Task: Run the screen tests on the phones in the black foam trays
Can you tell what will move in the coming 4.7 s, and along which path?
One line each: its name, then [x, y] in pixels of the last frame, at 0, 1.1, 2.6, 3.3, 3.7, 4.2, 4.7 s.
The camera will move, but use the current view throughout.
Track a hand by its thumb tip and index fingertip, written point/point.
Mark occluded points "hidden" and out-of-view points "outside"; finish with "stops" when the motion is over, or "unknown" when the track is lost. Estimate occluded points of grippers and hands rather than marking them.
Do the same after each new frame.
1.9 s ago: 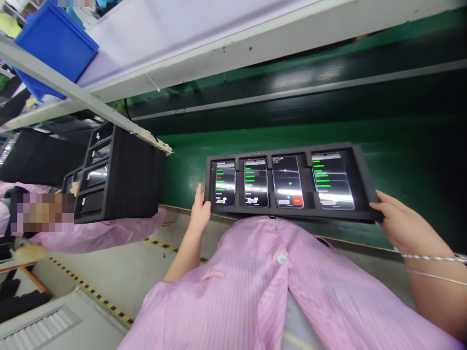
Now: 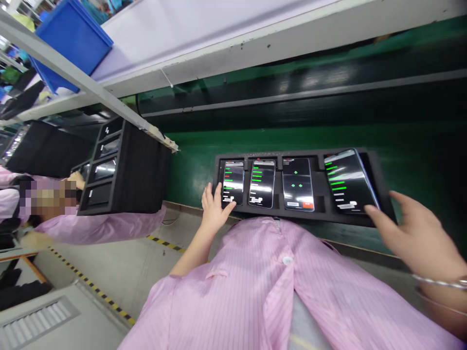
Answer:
left hand: [235, 202]/[220, 184] [259, 216]/[253, 196] [245, 194]/[227, 176] [265, 196]/[256, 178] [262, 205]/[251, 185] [262, 206]/[254, 189] [264, 209]/[258, 191]

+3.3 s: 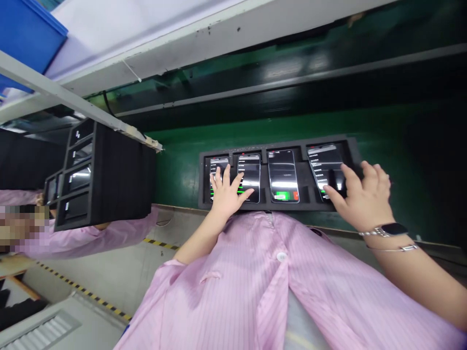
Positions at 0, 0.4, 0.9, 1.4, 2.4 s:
left hand: [251, 191]/[242, 173] [249, 201]/[237, 181] [249, 201]/[241, 184] [251, 203]/[245, 186] [253, 202]/[252, 188]
right hand: [327, 184]/[344, 165] [323, 181]/[336, 166] [305, 200]/[314, 180] [290, 209]/[296, 189] [297, 205]/[310, 182]

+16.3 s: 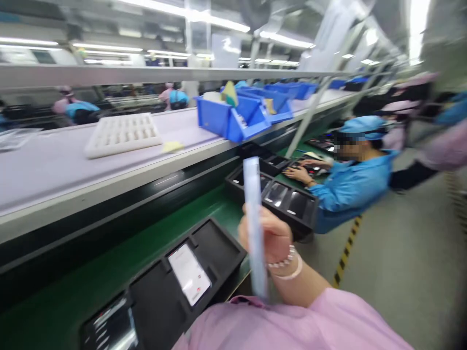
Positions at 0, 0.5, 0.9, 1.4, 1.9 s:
blue-edged smartphone: [255, 228] [230, 233] [226, 244] [203, 264] [203, 264]
right hand: [251, 220]/[237, 214] [239, 230]/[229, 223] [228, 234]/[222, 231] [198, 261]/[201, 254] [199, 254]/[201, 252]

